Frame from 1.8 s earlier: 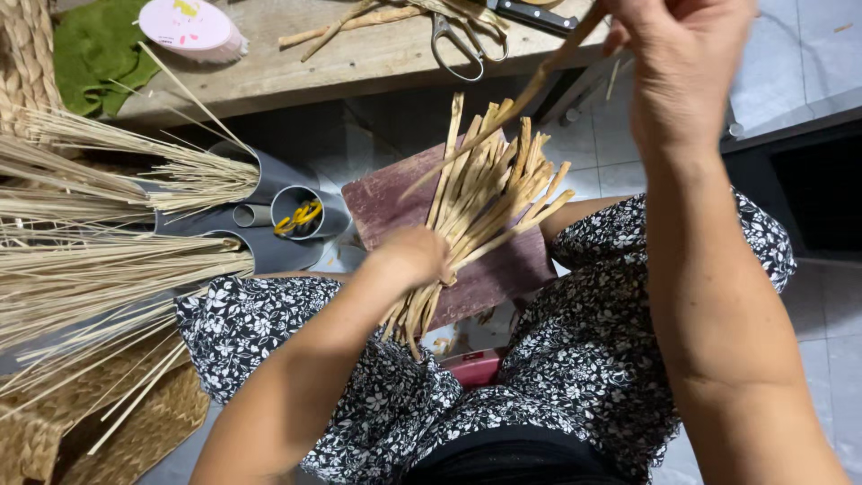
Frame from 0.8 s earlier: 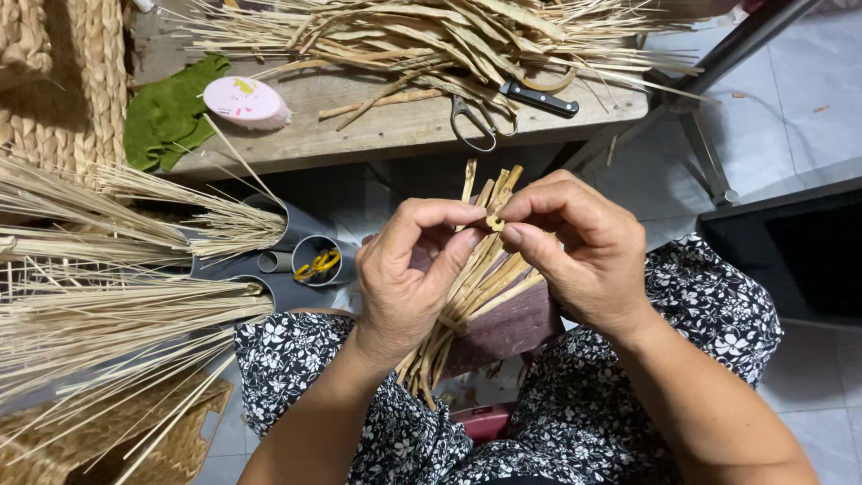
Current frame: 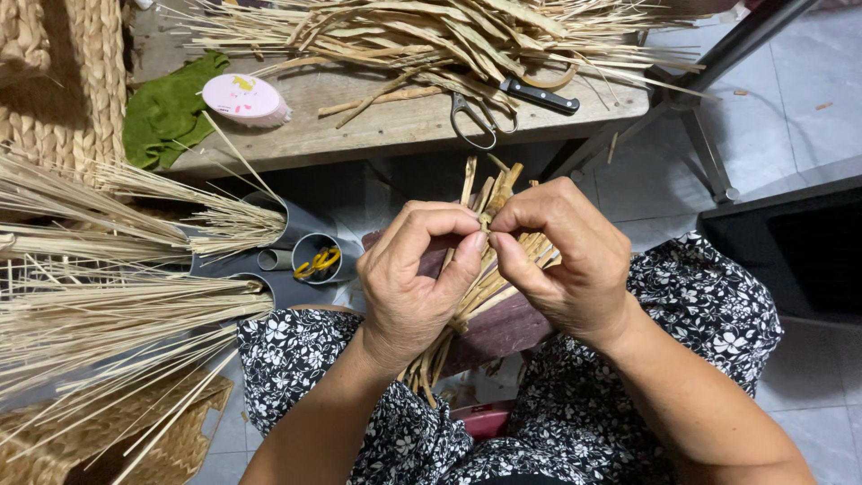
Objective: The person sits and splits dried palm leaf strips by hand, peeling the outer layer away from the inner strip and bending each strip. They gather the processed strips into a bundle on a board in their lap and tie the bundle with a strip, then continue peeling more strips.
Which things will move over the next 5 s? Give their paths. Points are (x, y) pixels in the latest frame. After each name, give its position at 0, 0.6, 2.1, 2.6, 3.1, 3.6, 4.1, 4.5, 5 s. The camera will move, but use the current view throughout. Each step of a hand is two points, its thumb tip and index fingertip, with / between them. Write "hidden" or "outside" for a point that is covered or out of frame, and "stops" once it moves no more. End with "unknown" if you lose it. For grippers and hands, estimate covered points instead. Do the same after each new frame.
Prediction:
dried palm leaf strip: (485, 224) (489, 226) (478, 194) (482, 185) (464, 183) (471, 176) (466, 172) (470, 172) (476, 176)
left hand: (480, 231)/(468, 222) (473, 237)/(466, 220) (455, 195)/(456, 171) (456, 185)/(460, 166) (426, 175)/(449, 164) (448, 171)/(462, 165) (420, 165)/(440, 158) (436, 166)/(449, 163) (471, 184)/(448, 150)
right hand: (494, 228)/(506, 223) (509, 222)/(512, 219) (464, 222)/(485, 183) (515, 174)/(513, 170) (493, 173)/(494, 170) (523, 165)/(511, 162) (518, 166)/(516, 169) (520, 164)/(514, 165) (516, 171)/(516, 167)

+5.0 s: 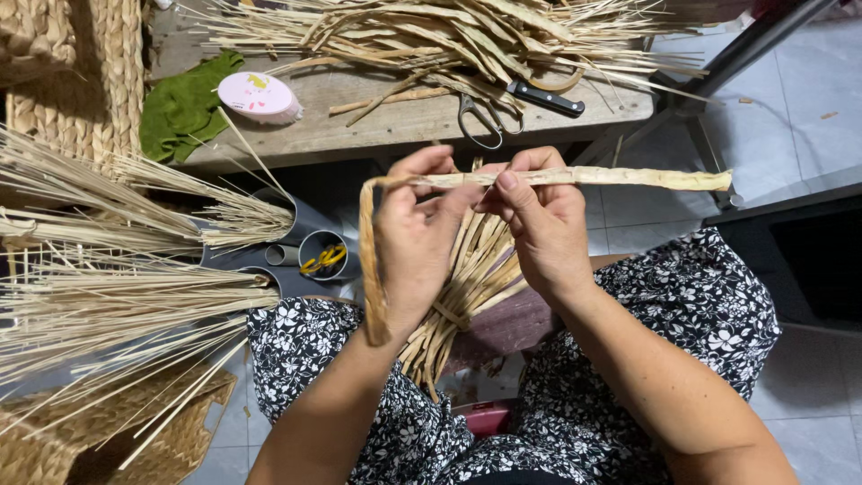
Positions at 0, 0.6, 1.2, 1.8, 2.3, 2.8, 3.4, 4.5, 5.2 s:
dried palm leaf strip: (474, 179) (472, 180) (467, 179) (473, 182) (465, 181) (463, 168) (491, 141) (473, 217) hidden
left hand: (468, 187)/(447, 153) (442, 174)/(458, 176) (445, 174)/(451, 175) (460, 182)/(457, 183) (420, 165)/(427, 163) (377, 148)/(387, 149) (347, 133)/(345, 123) (449, 216)/(452, 207) (376, 136)/(374, 128)
right hand: (514, 174)/(514, 171) (507, 172)/(510, 170) (511, 170)/(508, 172) (512, 169)/(509, 169) (517, 168)/(519, 167) (540, 154)/(545, 155) (572, 131)/(580, 131) (471, 241)/(461, 192) unknown

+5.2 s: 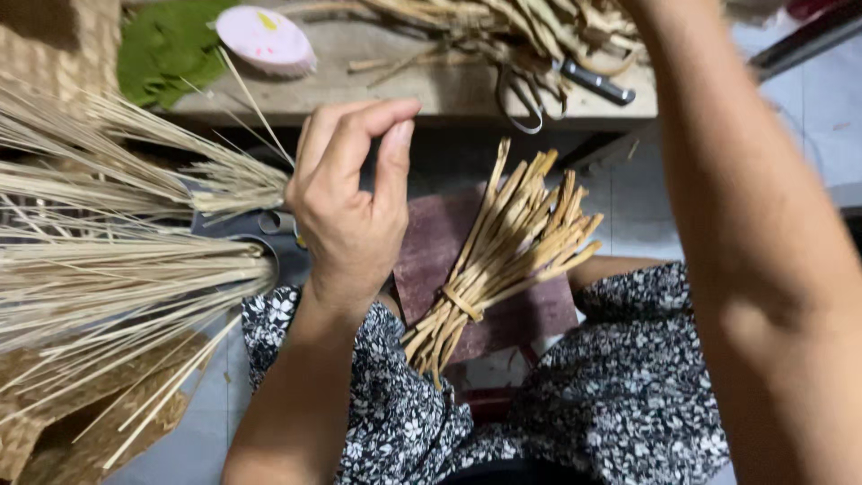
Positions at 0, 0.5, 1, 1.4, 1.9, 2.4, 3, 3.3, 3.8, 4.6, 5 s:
dried palm leaf strip: hidden hidden hidden (557, 137) (589, 158) (533, 175) (561, 203) (560, 212) (560, 205) (561, 190) (551, 188)
left hand: (397, 119)/(396, 110) (462, 148)/(469, 134) (492, 300)/(493, 280) (487, 290)/(484, 268) (406, 135)/(407, 120) (519, 199)/(521, 161) (560, 217)/(550, 195) (555, 224)/(548, 213) (555, 206)/(549, 192) (557, 206)/(548, 176) (532, 181)/(532, 162)

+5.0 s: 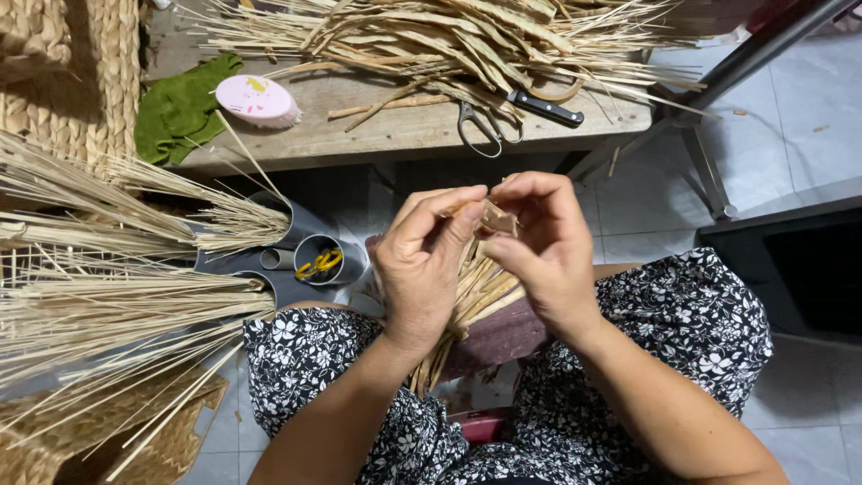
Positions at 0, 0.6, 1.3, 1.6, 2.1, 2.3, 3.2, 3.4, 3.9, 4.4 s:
dried palm leaf strip: (494, 216) (495, 199) (487, 197) (481, 194) (487, 194) (484, 192) (480, 191) (477, 195) (486, 193) (477, 200)
left hand: (475, 211)/(474, 194) (471, 201)/(473, 188) (476, 204)/(456, 170) (453, 185)/(466, 177) (470, 197)/(455, 163) (462, 194)/(466, 183) (460, 186)/(467, 181) (460, 191)/(465, 191) (470, 195)/(472, 191) (447, 186)/(455, 182)
right hand: (503, 227)/(513, 197) (534, 192)/(528, 185) (526, 190)/(522, 181) (527, 187)/(521, 181) (522, 187)/(519, 187) (523, 184)/(517, 184) (515, 189)/(515, 188) (502, 200)/(503, 189) (514, 187)/(514, 185) (507, 192)/(503, 185)

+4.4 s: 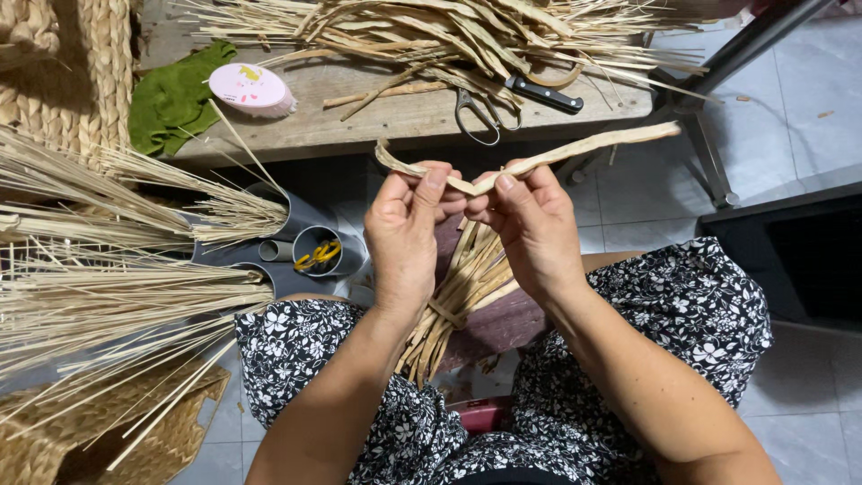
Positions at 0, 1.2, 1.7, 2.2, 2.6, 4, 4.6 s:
left hand: (443, 174)/(451, 170) (451, 180)/(453, 179) (454, 181)/(457, 184) (431, 175)/(433, 176) (456, 187)/(459, 190) (359, 151)/(349, 123) (477, 309)/(479, 294)
right hand: (504, 181)/(500, 173) (510, 178)/(509, 171) (517, 175)/(514, 171) (523, 173)/(526, 167) (491, 192)/(493, 187) (455, 65)/(457, 58) (489, 213)/(482, 208)

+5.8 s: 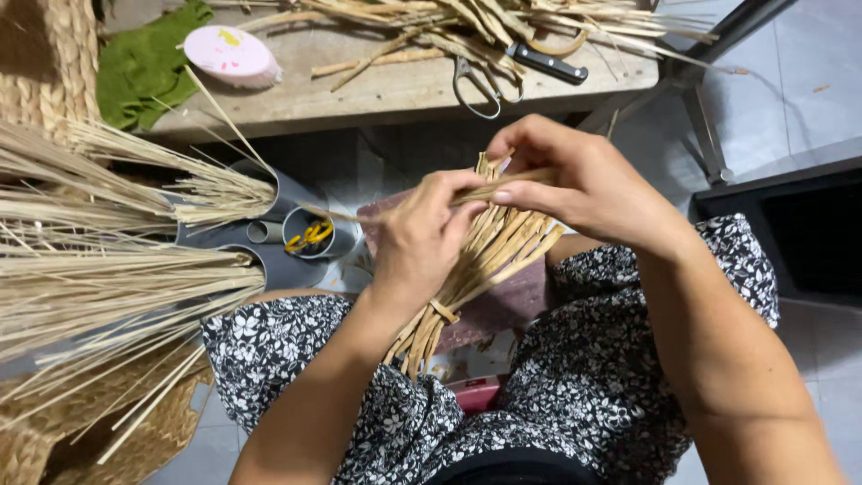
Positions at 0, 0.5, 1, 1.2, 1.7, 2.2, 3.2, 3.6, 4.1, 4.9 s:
dried palm leaf strip: (478, 193) (479, 168) (466, 176) (466, 180) (471, 189) (461, 189) (453, 162) (464, 155) (449, 161) (443, 163)
left hand: (477, 202)/(475, 173) (466, 191)/(449, 174) (463, 186)/(447, 177) (463, 190)/(451, 181) (468, 204)/(450, 196) (458, 193)/(443, 184) (436, 172)/(439, 160) (450, 173)/(430, 145) (426, 162)/(432, 153) (423, 159)/(432, 152)
right hand: (505, 189)/(496, 158) (499, 174)/(500, 152) (478, 181)/(488, 168) (478, 183)/(485, 172) (485, 186)/(489, 183) (470, 188)/(470, 173) (457, 178)/(473, 155) (489, 155)/(489, 149) (469, 153)/(472, 149) (455, 164)/(463, 158)

